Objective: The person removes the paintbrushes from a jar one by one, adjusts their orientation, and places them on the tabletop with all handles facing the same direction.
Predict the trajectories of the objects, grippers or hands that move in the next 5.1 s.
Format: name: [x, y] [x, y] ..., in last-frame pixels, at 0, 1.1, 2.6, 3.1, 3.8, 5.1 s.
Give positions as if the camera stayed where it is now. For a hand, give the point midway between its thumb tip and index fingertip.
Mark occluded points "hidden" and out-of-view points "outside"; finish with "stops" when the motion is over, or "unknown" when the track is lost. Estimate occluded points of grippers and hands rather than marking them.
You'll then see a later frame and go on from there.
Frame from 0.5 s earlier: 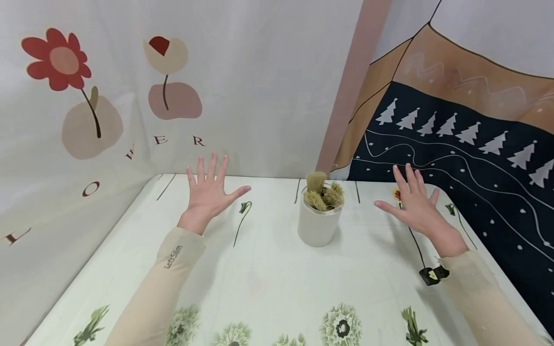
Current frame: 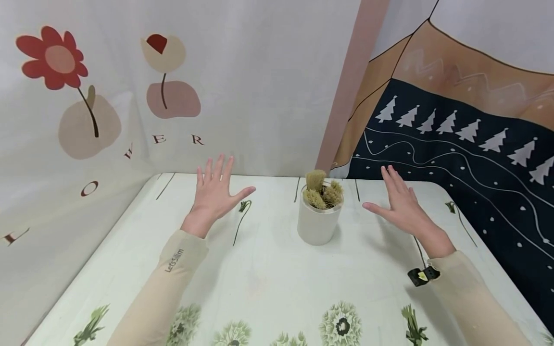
right hand: [367, 185] [334, 195] [329, 197] [328, 197] unknown

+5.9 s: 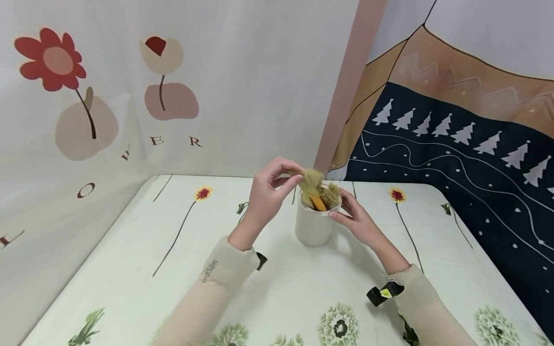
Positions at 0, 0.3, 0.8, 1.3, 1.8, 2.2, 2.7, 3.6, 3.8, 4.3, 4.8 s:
orange-handled paintbrush: [315, 197] [304, 188] [269, 190] [258, 198] [257, 204] [258, 209] [260, 215] [262, 223] [262, 224] stops
left hand: [295, 174] [272, 158] [244, 154] [239, 161] [243, 168] [247, 175] [250, 181] [251, 193] [251, 195] [253, 200] [252, 199]

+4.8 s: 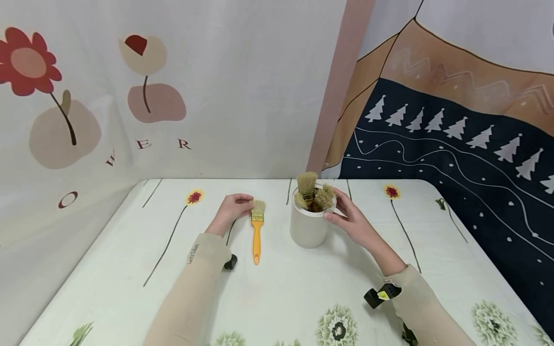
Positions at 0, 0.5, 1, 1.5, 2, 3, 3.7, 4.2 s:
left hand: [245, 202] [241, 199] [242, 194] [246, 189] [251, 185] [272, 181] [284, 180] [290, 181]

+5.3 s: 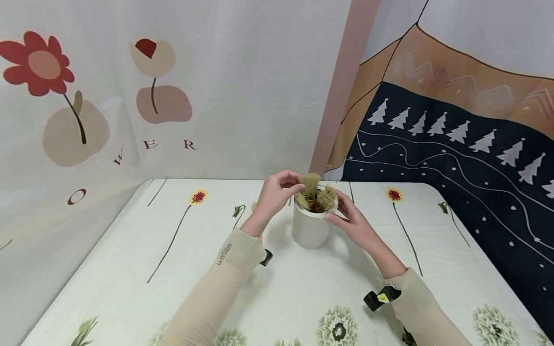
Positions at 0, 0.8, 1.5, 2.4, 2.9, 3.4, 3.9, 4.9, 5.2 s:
orange-handled paintbrush: [310, 189] [309, 189] [306, 189] [296, 181] [287, 175] [270, 166] [252, 172] [238, 186] [238, 192]
left hand: [296, 183] [295, 178] [290, 172] [270, 162] [255, 156] [234, 149] [220, 154] [209, 167] [208, 169]

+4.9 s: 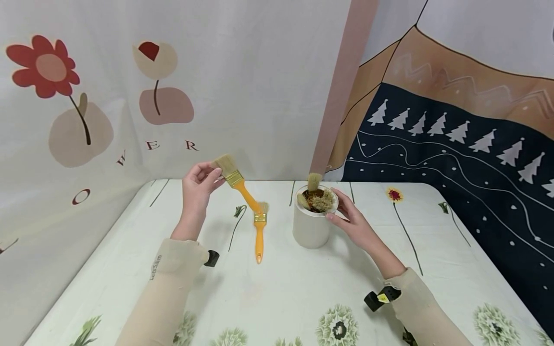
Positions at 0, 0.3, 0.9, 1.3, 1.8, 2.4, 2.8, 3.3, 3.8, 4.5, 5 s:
orange-handled paintbrush: [240, 186] [240, 192] [237, 206] [240, 217] [241, 222] [242, 227] [242, 230] [242, 232] stops
left hand: [211, 167] [210, 170] [214, 180] [221, 190] [226, 196] [227, 201] [228, 205] [228, 208] [228, 209] [229, 208] [227, 202]

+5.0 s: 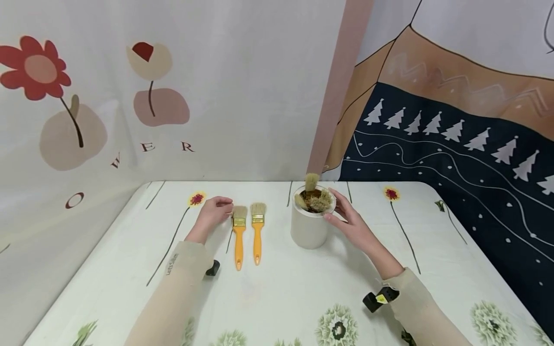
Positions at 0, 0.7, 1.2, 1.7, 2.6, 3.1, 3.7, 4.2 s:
left hand: [224, 204] [232, 194] [240, 191] [251, 189] [277, 189] [284, 193] [293, 199] [290, 195]

